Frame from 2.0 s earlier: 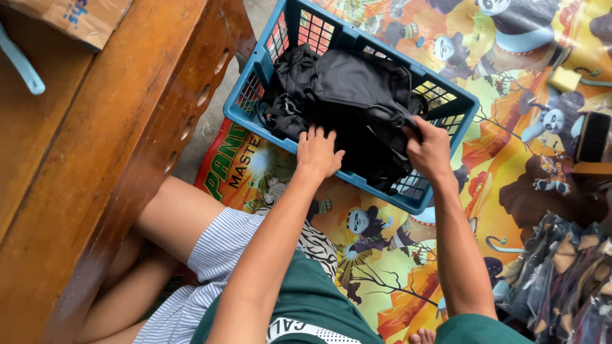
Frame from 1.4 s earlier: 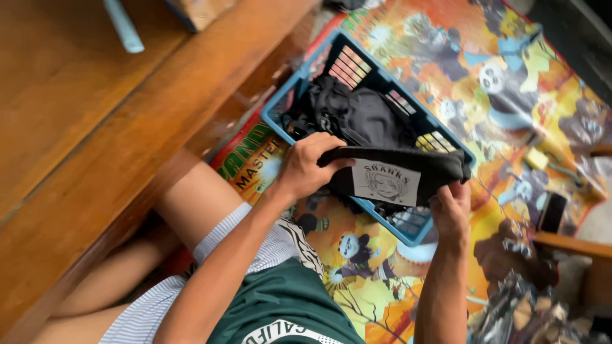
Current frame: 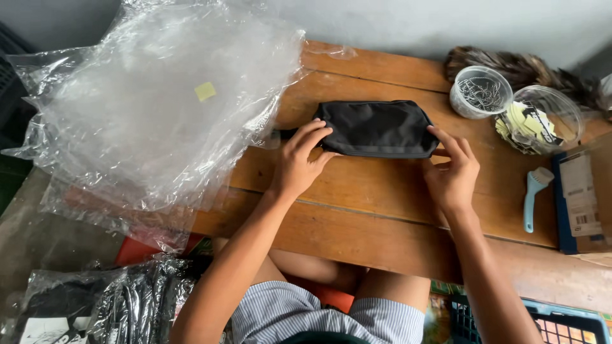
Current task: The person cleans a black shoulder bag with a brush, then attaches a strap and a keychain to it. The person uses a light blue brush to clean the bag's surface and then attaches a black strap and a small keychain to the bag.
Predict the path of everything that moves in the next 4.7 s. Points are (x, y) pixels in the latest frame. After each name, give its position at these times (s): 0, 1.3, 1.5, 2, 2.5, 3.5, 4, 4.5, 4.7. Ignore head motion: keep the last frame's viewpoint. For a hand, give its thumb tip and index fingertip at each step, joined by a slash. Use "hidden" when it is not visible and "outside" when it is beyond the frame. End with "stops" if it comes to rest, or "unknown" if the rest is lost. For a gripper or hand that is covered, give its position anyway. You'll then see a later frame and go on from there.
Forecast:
black pouch bag with white SHANKS patch: (376, 129) (383, 146) (370, 156) (369, 153) (366, 153) (373, 155) (377, 148) (376, 134) (379, 135)
light blue brush: (534, 194) (534, 194) (534, 194) (506, 176) (434, 153) (477, 165) (468, 149) stops
left hand: (336, 148)/(331, 131) (338, 127)/(331, 129) (342, 135)/(315, 110) (421, 203)/(421, 152) (409, 205)/(413, 148) (408, 206)/(419, 149) (410, 201)/(398, 158) (393, 166)/(387, 154) (396, 161)/(388, 153)
right hand: (426, 154)/(434, 126) (435, 150)/(500, 119) (496, 183)/(549, 162) (510, 200)/(512, 177) (420, 173)/(440, 176) (447, 179)/(457, 187) (432, 164)/(455, 172) (409, 165)/(450, 163) (413, 166)/(451, 147)

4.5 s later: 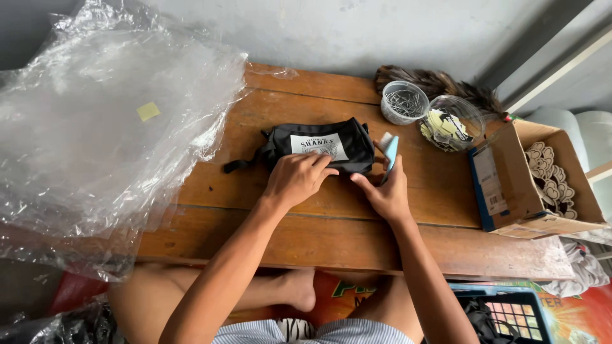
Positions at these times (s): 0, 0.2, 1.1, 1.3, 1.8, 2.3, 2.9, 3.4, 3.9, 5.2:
black pouch bag with white SHANKS patch: (318, 146) (321, 146) (319, 148) (316, 152) (322, 142) (358, 144) (396, 147) (390, 150) (388, 141) (380, 144)
light blue brush: (390, 154) (393, 153) (392, 165) (399, 168) (399, 154) (432, 164) (418, 165) (421, 168) (418, 157) (399, 153)
left hand: (335, 172)/(329, 162) (336, 168)/(328, 161) (369, 165)/(381, 148) (374, 160)/(376, 151) (366, 158)/(367, 137) (339, 168)/(339, 150) (361, 158)/(365, 154) (350, 160)/(348, 150) (356, 168)/(354, 162) (347, 155)/(344, 155)
right hand: (347, 169)/(381, 165) (351, 170)/(381, 151) (360, 173)/(383, 175) (370, 170)/(375, 167) (367, 162)/(386, 167) (401, 160)/(417, 174) (377, 169)/(401, 180) (385, 171)/(407, 183) (383, 169)/(403, 173) (362, 171)/(381, 169)

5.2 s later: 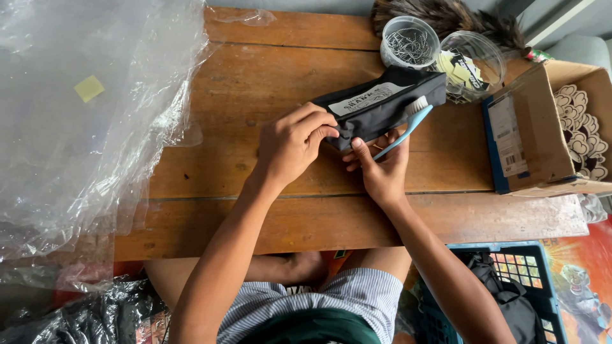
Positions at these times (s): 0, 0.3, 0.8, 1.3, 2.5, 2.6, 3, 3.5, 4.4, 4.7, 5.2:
black pouch bag with white SHANKS patch: (380, 107) (385, 107) (381, 109) (374, 114) (346, 103) (344, 99) (345, 98) (345, 89) (347, 91) (345, 86) (326, 83)
light blue brush: (406, 128) (417, 130) (403, 137) (363, 136) (399, 107) (411, 104) (375, 108) (348, 118) (340, 122) (390, 100) (370, 110)
left hand: (339, 127)/(336, 127) (301, 100)/(298, 101) (338, 130)/(333, 129) (326, 114)/(325, 110) (306, 105)/(306, 106) (301, 101)/(301, 102) (307, 99)/(305, 98) (303, 94)/(303, 101) (314, 104)/(309, 99) (313, 103)/(307, 95) (283, 85)/(273, 69)
right hand: (358, 140)/(380, 136) (365, 139)/(386, 135) (349, 149)/(372, 144) (370, 149)/(376, 152) (400, 123)/(394, 119) (411, 120)/(405, 118) (380, 123)/(377, 130) (355, 134)/(354, 136) (350, 141)/(351, 139) (391, 123)/(392, 127) (376, 135)/(378, 130)

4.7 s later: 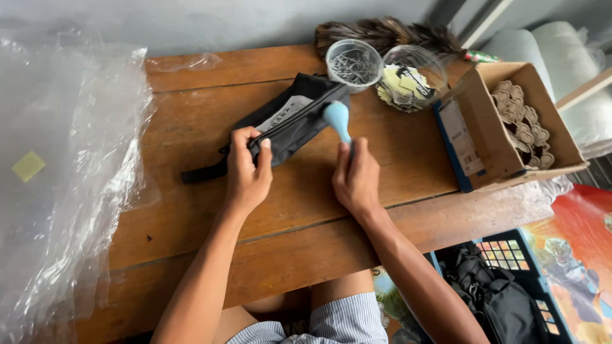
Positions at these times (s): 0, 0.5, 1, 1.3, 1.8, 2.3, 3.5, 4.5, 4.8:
black pouch bag with white SHANKS patch: (292, 119) (270, 122) (271, 124) (276, 129) (277, 128) (283, 128) (274, 131) (275, 126) (272, 126)
light blue brush: (339, 124) (322, 137) (347, 129) (296, 158) (289, 166) (293, 158) (298, 148) (325, 135) (316, 137)
left hand: (264, 141)/(256, 134) (227, 132)/(214, 118) (229, 137)/(220, 125) (235, 140)/(226, 129) (236, 141)/(228, 131) (244, 138)/(244, 128) (241, 143)/(239, 138) (236, 138)/(234, 134) (230, 137)/(228, 132)
right hand: (345, 146)/(347, 149) (332, 160)/(334, 155) (350, 149)/(353, 149) (312, 175)/(313, 171) (307, 180)/(304, 172) (309, 179)/(308, 169) (317, 164)/(312, 160) (334, 153)/(329, 149) (326, 155)/(324, 149)

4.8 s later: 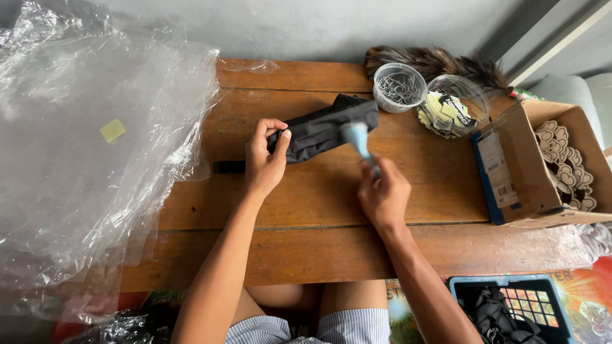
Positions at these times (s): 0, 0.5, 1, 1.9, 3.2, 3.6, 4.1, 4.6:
black pouch bag with white SHANKS patch: (323, 129) (318, 128) (315, 126) (322, 140) (340, 151) (339, 155) (353, 136) (348, 150)
light blue brush: (361, 145) (345, 140) (328, 137) (326, 148) (324, 145) (349, 133) (367, 160) (384, 228)
left hand: (285, 132)/(284, 128) (273, 125)/(274, 123) (288, 129)/(261, 124) (283, 134)/(283, 127) (297, 138)/(301, 132) (298, 143)/(290, 121) (312, 148)/(323, 137) (343, 174)/(334, 166)
right hand: (367, 163)/(366, 157) (357, 156)/(353, 149) (339, 153)/(337, 144) (343, 165)/(338, 152) (337, 158)/(335, 148) (362, 150)/(359, 140) (323, 172)/(350, 167) (349, 179)/(376, 199)

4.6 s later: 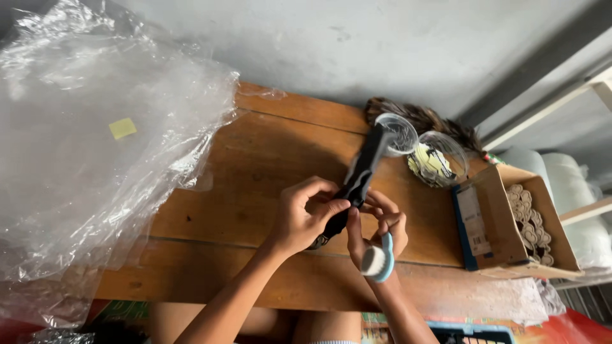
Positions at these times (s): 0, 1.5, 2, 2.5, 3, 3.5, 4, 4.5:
black pouch bag with white SHANKS patch: (357, 182) (357, 184) (358, 200) (346, 205) (346, 207) (340, 201) (333, 194) (330, 194)
light blue brush: (382, 258) (414, 224) (425, 232) (421, 212) (424, 214) (423, 214) (362, 218) (370, 217)
left hand: (350, 202)/(341, 194) (355, 219)/(354, 221) (340, 217)/(343, 204) (321, 223)/(328, 214) (317, 226)/(325, 221) (305, 214)/(312, 208) (305, 222)/(314, 215) (302, 225)/(307, 214)
right hand: (353, 208)/(376, 229) (356, 218)/(380, 232) (377, 221)/(386, 232) (368, 206)/(379, 213) (372, 206)/(389, 217) (375, 215)/(392, 227) (367, 233)/(370, 241) (372, 233)/(381, 247)

